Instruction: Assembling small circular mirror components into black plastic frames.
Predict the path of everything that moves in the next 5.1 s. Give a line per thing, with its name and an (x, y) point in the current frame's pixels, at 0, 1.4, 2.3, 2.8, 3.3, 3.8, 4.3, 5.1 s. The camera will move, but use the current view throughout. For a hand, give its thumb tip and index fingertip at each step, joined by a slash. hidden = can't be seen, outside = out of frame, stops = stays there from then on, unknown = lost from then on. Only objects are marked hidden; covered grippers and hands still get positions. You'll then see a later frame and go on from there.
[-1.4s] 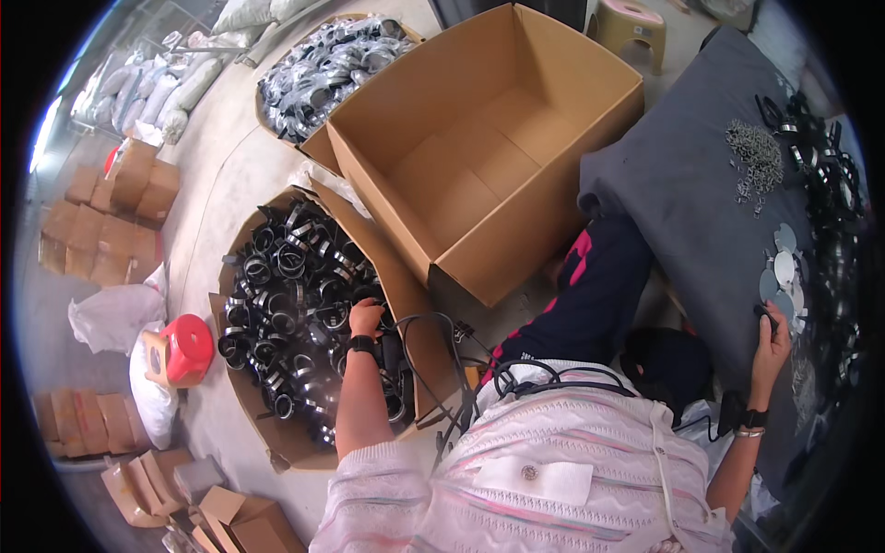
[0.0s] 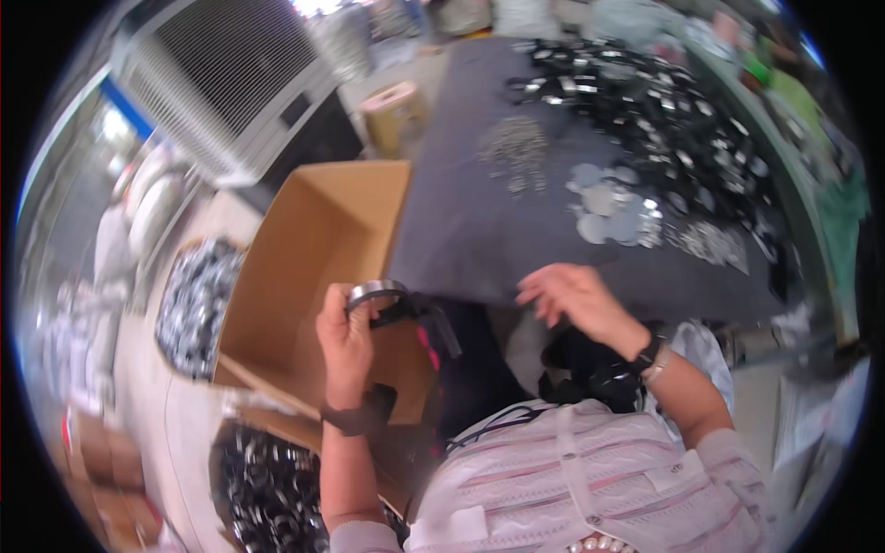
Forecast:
black plastic ring frame with handle: (379, 300) (536, 233) (516, 218) stops
round mirror disc with tab: hidden hidden (588, 248) (559, 214) (516, 213) stops
left hand: (365, 292)/(366, 301) (523, 245)/(520, 224) (521, 244)/(509, 213) (519, 248)/(501, 209) (521, 251)/(506, 212) (524, 252)/(507, 213) (524, 249)/(516, 219) (514, 236)/(517, 227)
right hand: (544, 278)/(526, 286) (582, 212)/(584, 207) (590, 278)/(591, 266) (566, 236)/(572, 230) (527, 229)/(527, 222) (530, 228)/(529, 222) (532, 234)/(527, 226) (544, 188)/(545, 183)

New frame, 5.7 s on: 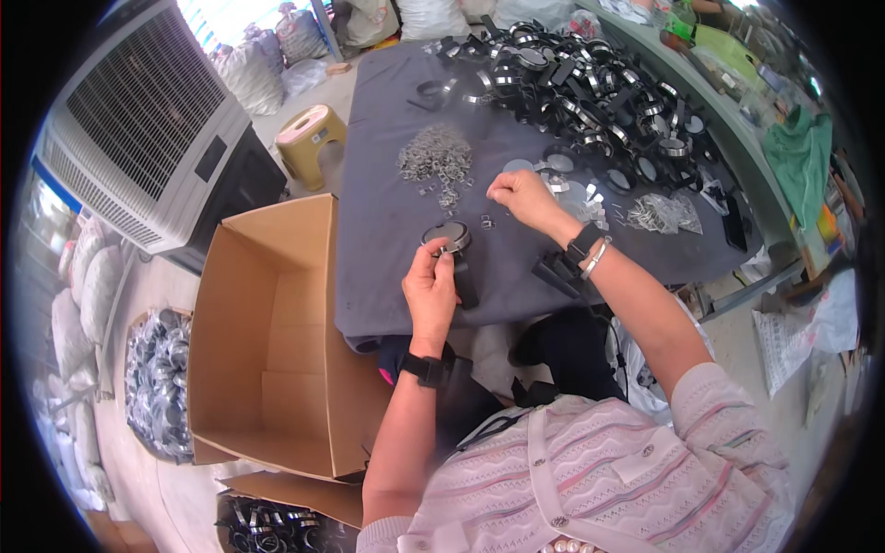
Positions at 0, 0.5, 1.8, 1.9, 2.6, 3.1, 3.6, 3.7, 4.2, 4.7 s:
small metal spring: (487, 221) (484, 202) (494, 208) (491, 210) (497, 212) (459, 246) (448, 250) (450, 248) hidden hidden
right hand: (492, 194)/(491, 195) (485, 204)/(489, 202) (493, 202)/(493, 203) (494, 203)/(495, 205) (500, 208)/(503, 208) (472, 245)/(472, 239) (467, 253)/(469, 250) (467, 252)/(469, 247) (463, 256)/(463, 249) (577, 223)/(579, 220)

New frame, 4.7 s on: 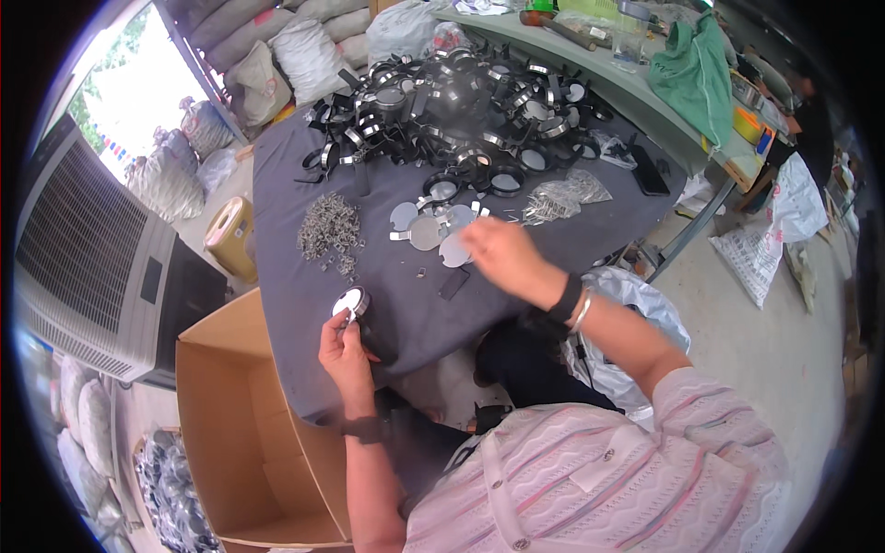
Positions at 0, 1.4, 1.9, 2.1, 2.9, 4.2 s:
black plastic ring frame with handle: (353, 306) (359, 305) (356, 308) (355, 310) (364, 299) (366, 333)
round mirror disc with tab: (348, 301) (355, 300) (351, 303) (350, 304) (361, 293) (362, 328)
small flat black pressing pad: (454, 283) hidden hidden hidden (439, 270) (370, 327)
left hand: (350, 323)/(350, 311) (355, 325)/(354, 313) (354, 324)/(354, 312) (354, 325)/(354, 313) (349, 321)/(347, 305) (362, 333)/(364, 331)
right hand: (466, 247)/(468, 243) (378, 310)/(376, 313) (367, 309)/(365, 309) (363, 312)/(363, 307) (445, 282)/(445, 277) (377, 331)/(372, 320)

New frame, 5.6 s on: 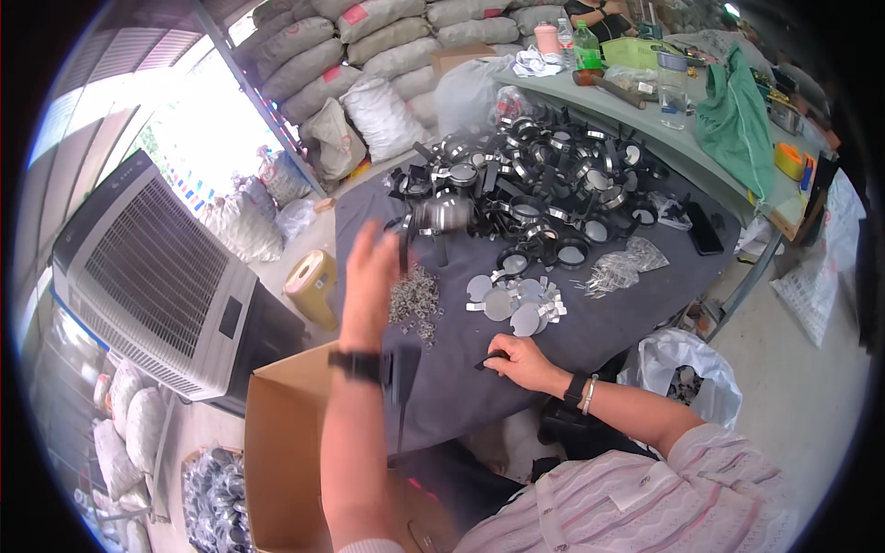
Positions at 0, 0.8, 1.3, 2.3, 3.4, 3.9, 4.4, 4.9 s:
black plastic ring frame with handle: (445, 214) hidden hidden hidden (514, 185) stops
round mirror disc with tab: (445, 212) hidden hidden hidden (514, 183) stops
small flat black pressing pad: (492, 358) (508, 336) (513, 331) (506, 336) (487, 366) stops
black plastic ring frame with handle: hidden hidden hidden outside (419, 378) (416, 376) (421, 377) (421, 383)
round mirror disc with tab: hidden hidden hidden hidden (493, 309) (487, 306) (481, 303) (409, 377)
left hand: (396, 246)/(389, 241) outside outside outside (433, 399)/(414, 376) (433, 392)/(415, 371) (437, 394)/(412, 371) (440, 394)/(403, 369)
right hand: (487, 364)/(493, 359) (498, 346)/(495, 340) (504, 341)/(501, 337) (498, 344)/(492, 331) (448, 414)/(457, 407) (479, 305)/(482, 301) (474, 304)/(477, 300) (436, 377)/(429, 374)

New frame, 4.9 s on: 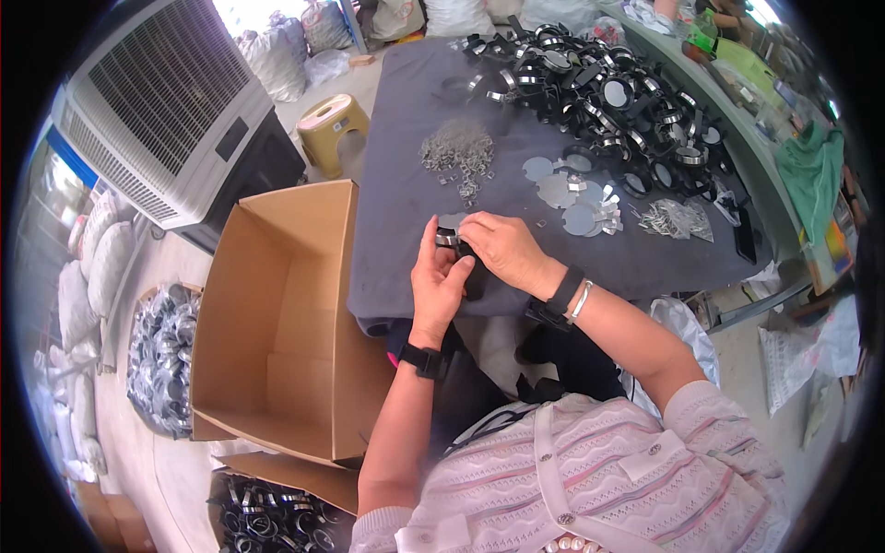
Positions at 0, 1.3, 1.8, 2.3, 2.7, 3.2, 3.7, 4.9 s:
small metal spring: hidden (534, 224) (458, 239) (449, 240) hidden hidden hidden hidden
left hand: (469, 260)/(435, 220) (449, 245)/(453, 233) stops
right hand: (473, 239)/(469, 232) (532, 222)/(542, 222) (473, 245)/(470, 239) (459, 248)/(464, 246) (621, 207)/(621, 206) (622, 203)/(621, 202) (630, 200)/(629, 200) (498, 240)/(496, 239)

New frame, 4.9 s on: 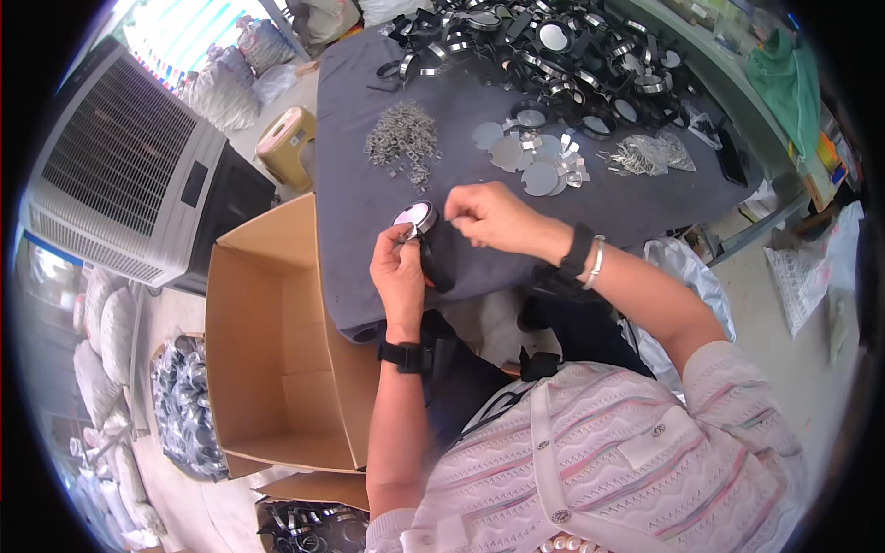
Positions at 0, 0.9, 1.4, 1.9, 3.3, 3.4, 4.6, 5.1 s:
small flat black pressing pad: hidden hidden hidden (495, 228) (430, 232) (428, 228) (487, 230) (500, 214)
black plastic ring frame with handle: (418, 221) (414, 225) (419, 231) (422, 228) (441, 244) (441, 242) hidden hidden
round mirror disc with tab: (413, 216) (408, 216) (414, 223) (420, 222) (442, 240) (442, 237) hidden hidden
thin metal pin: (445, 221) (416, 226) hidden hidden hidden hidden hidden hidden
left hand: (412, 240)/(413, 229) (408, 237)/(411, 228) (408, 241)/(413, 229) (407, 244)/(400, 237) (435, 254)/(419, 250) (434, 253)/(418, 249) (309, 222)/(301, 209) (341, 534)/(344, 531)
right hand: (458, 221)/(456, 221) (421, 226)/(421, 223) (419, 246)/(421, 225) (506, 231)/(488, 226) (429, 241)/(428, 229) (428, 241)/(427, 228) (485, 232)/(493, 225) (502, 208)/(505, 205)

